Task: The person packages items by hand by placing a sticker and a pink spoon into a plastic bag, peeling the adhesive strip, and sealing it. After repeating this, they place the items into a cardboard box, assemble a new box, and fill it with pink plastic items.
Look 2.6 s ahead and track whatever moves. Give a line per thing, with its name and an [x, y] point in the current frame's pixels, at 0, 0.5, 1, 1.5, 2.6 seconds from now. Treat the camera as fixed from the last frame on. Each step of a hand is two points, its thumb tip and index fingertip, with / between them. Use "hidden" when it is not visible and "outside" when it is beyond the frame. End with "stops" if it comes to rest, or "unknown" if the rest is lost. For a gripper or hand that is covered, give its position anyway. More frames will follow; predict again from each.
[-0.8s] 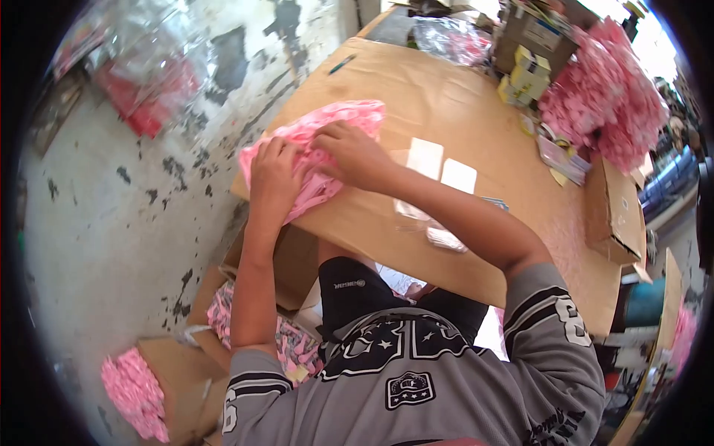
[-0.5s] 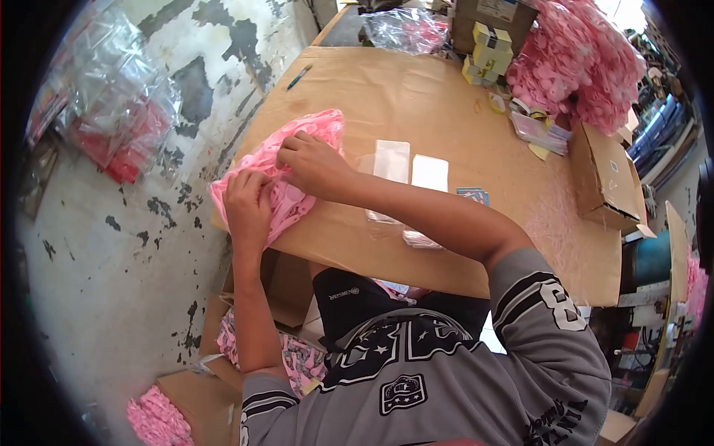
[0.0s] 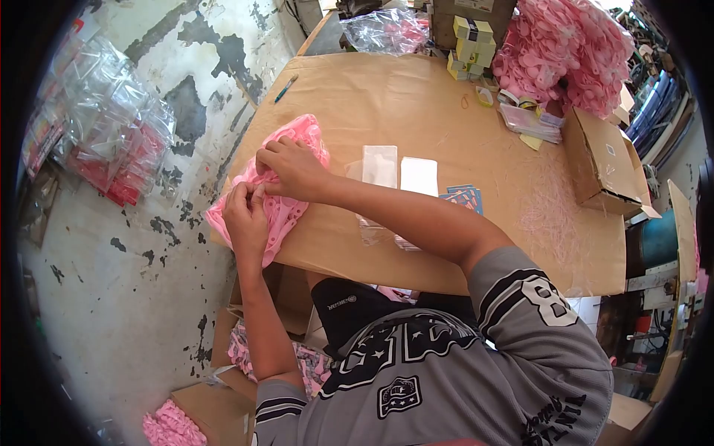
bagged bundle of pink plastic spoons: [271, 187] [276, 186] [271, 186] [269, 189] [256, 197]
right hand: [267, 188]/[266, 172] [261, 176]/[255, 165] [264, 174]/[259, 162] [271, 176]/[266, 157] [271, 148]/[264, 141]

